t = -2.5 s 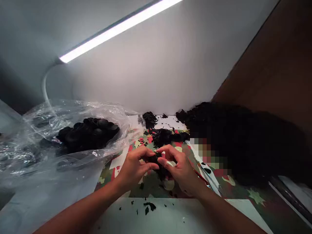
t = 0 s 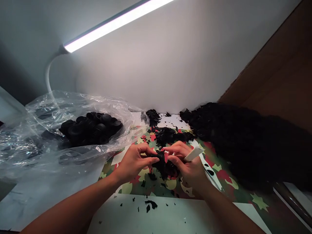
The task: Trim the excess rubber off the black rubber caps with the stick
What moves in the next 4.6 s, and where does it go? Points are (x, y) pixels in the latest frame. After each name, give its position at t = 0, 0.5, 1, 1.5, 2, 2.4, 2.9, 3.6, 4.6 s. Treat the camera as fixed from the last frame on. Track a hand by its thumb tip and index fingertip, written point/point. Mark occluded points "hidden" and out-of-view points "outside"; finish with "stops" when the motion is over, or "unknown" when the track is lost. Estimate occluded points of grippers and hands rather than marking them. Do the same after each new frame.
white flat stick: (192, 155) (159, 162) (170, 150) (150, 178) (181, 136) (181, 143) (183, 148) (180, 151) (169, 150)
black rubber cap: (159, 157) (157, 158) (156, 160) (155, 162) (158, 159) (160, 157) (161, 157) (158, 153) (154, 155)
left hand: (161, 160)/(157, 160) (161, 167)/(154, 171) (159, 165)/(157, 169) (154, 166)/(154, 168) (160, 161)/(156, 161) (160, 161)/(157, 158) (158, 159)/(157, 154) (161, 162)/(154, 149) (159, 157)/(151, 156)
right hand: (167, 155)/(163, 151) (168, 162)/(164, 167) (166, 154)/(163, 156) (160, 164)/(157, 168) (177, 139)/(175, 146) (170, 148)/(168, 155) (173, 148)/(175, 163) (162, 157)/(164, 161) (159, 153)/(159, 154)

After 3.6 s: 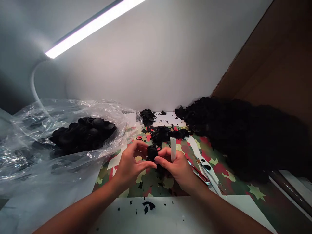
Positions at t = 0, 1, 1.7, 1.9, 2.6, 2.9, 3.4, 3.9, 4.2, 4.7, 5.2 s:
white flat stick: (174, 149) (162, 150) (160, 142) (174, 134) (158, 165) (151, 192) (173, 141) (169, 151) (150, 185) (165, 142) (165, 140)
black rubber cap: (152, 153) (147, 156) (149, 160) (149, 165) (148, 161) (147, 162) (146, 157) (146, 156) (149, 160) (150, 159) (144, 156)
left hand: (155, 163)/(148, 149) (153, 157)/(145, 157) (154, 165)/(150, 162) (151, 168)/(147, 166) (148, 164)/(147, 164) (148, 165)/(145, 165) (149, 160)/(143, 155) (149, 155)/(145, 156) (151, 156)/(145, 155) (149, 158)/(145, 156) (146, 153)/(138, 153)
right hand: (155, 157)/(158, 161) (153, 153)/(152, 154) (160, 145)/(163, 151) (167, 140)/(169, 144) (157, 160)/(153, 163) (155, 165)/(152, 171) (165, 144)/(161, 145) (153, 155)/(153, 161) (155, 162)/(157, 173) (154, 152)/(160, 158) (165, 146)/(165, 150)

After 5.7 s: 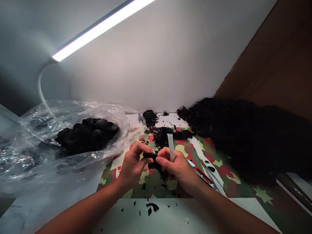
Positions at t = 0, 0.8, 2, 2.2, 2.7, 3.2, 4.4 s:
white flat stick: (171, 148) (176, 146) (187, 180) (186, 180) (185, 185) (189, 162) (193, 166)
left hand: (154, 158)/(147, 155) (157, 159)/(151, 153) (158, 165)/(148, 162) (157, 166)/(148, 163) (157, 166)/(149, 163) (158, 164)/(148, 162) (153, 159)/(146, 156)
right hand: (155, 158)/(158, 162) (159, 157)/(164, 161) (158, 167)/(159, 172) (158, 166)/(157, 171) (158, 167)/(154, 172) (163, 150)/(163, 156) (164, 157)/(162, 161)

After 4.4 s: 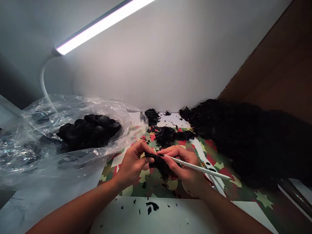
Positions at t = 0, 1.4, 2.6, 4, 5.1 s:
white flat stick: (196, 168) (191, 151) (183, 175) (190, 167) (164, 175)
left hand: (155, 158)/(148, 155) (157, 163)/(160, 161) (157, 159)/(154, 143) (161, 159)/(160, 150) (157, 165)/(158, 155)
right hand: (166, 157)/(164, 161) (169, 145)/(171, 150) (163, 159)/(158, 160) (165, 154)/(166, 162) (162, 161)/(161, 160)

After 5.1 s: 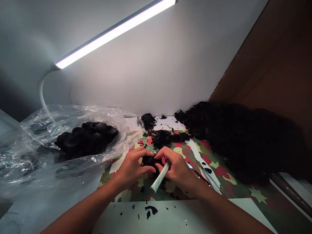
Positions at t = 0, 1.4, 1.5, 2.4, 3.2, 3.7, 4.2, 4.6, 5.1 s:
white flat stick: (161, 177) (159, 176) (160, 179) (162, 157) (164, 165) (179, 139) (167, 162) (155, 170) (162, 173)
black rubber cap: (149, 161) (146, 154) (144, 154) (146, 155) (148, 165) (140, 155) (147, 162) (148, 162) (147, 165)
left hand: (154, 168)/(154, 158) (148, 158)/(142, 152) (144, 153)/(140, 152) (152, 162)/(151, 150) (159, 170)/(152, 173) (146, 157)/(141, 157) (155, 168)/(150, 167) (156, 169)/(151, 170) (155, 170)/(150, 171)
right hand: (158, 164)/(157, 162) (157, 165)/(160, 174) (157, 167)/(163, 175) (163, 158)/(165, 165) (154, 165)/(152, 168) (172, 143)/(175, 151) (157, 161)/(153, 163) (162, 156)/(159, 161) (155, 167)/(153, 170)

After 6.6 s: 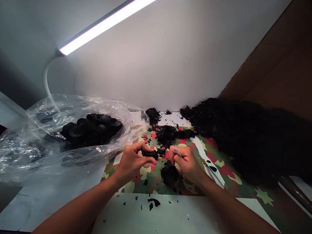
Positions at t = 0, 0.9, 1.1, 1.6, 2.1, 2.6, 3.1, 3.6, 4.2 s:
white flat stick: (177, 153) (186, 145) (185, 145) (175, 160) (177, 149) (179, 149) (163, 173) (189, 131) (166, 159)
black rubber cap: (150, 155) (156, 156) (156, 156) (155, 153) (157, 156) (153, 155) (154, 159) (156, 165) (154, 161)
left hand: (158, 159)/(150, 156) (161, 165)/(154, 153) (161, 165)/(154, 152) (159, 153)/(155, 146) (162, 164)/(161, 150) (159, 159)/(155, 155) (162, 162)/(158, 162) (162, 165)/(157, 166) (160, 166)/(157, 167)
right hand: (170, 153)/(174, 165) (163, 153)/(164, 162) (163, 153)/(165, 163) (159, 157)/(158, 162) (160, 153)/(161, 164) (160, 153)/(160, 163) (171, 161)/(161, 163) (176, 136)/(180, 144) (167, 158)/(165, 162)

